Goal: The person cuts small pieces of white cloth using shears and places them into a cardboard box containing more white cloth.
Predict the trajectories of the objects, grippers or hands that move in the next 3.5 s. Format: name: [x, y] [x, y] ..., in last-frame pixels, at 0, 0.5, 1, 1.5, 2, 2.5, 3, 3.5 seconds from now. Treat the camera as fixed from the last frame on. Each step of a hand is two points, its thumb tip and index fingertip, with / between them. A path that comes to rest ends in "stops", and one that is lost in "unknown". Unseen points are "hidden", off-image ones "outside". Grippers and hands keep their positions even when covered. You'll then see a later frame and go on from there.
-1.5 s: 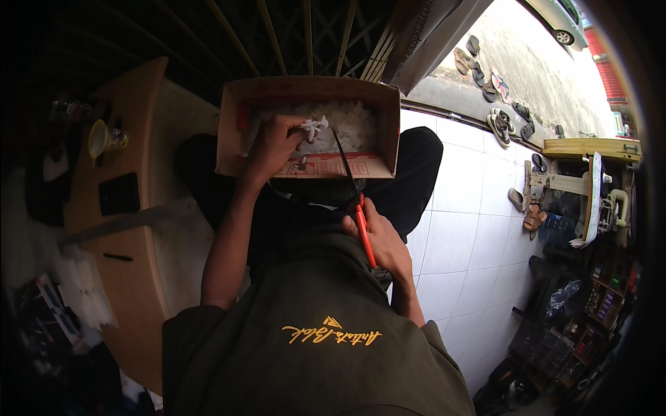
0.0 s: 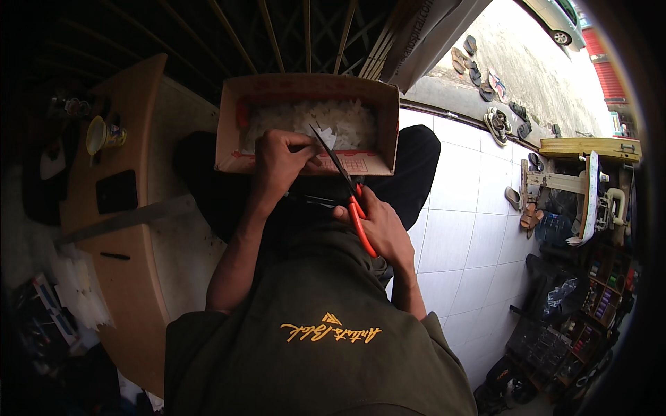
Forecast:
left hand: [316, 145]/[320, 142] [318, 144]/[316, 136] [324, 147]/[324, 138] [317, 139]/[316, 133] [324, 145]/[325, 136] [316, 141]/[313, 132] [328, 150]/[324, 141] [304, 141]/[301, 131]
right hand: [334, 209]/[360, 205] [337, 204]/[365, 220] [332, 218]/[355, 213] [338, 205]/[355, 220] [327, 215]/[353, 205] [341, 200]/[351, 219] [331, 216]/[351, 211] [345, 202]/[353, 222]

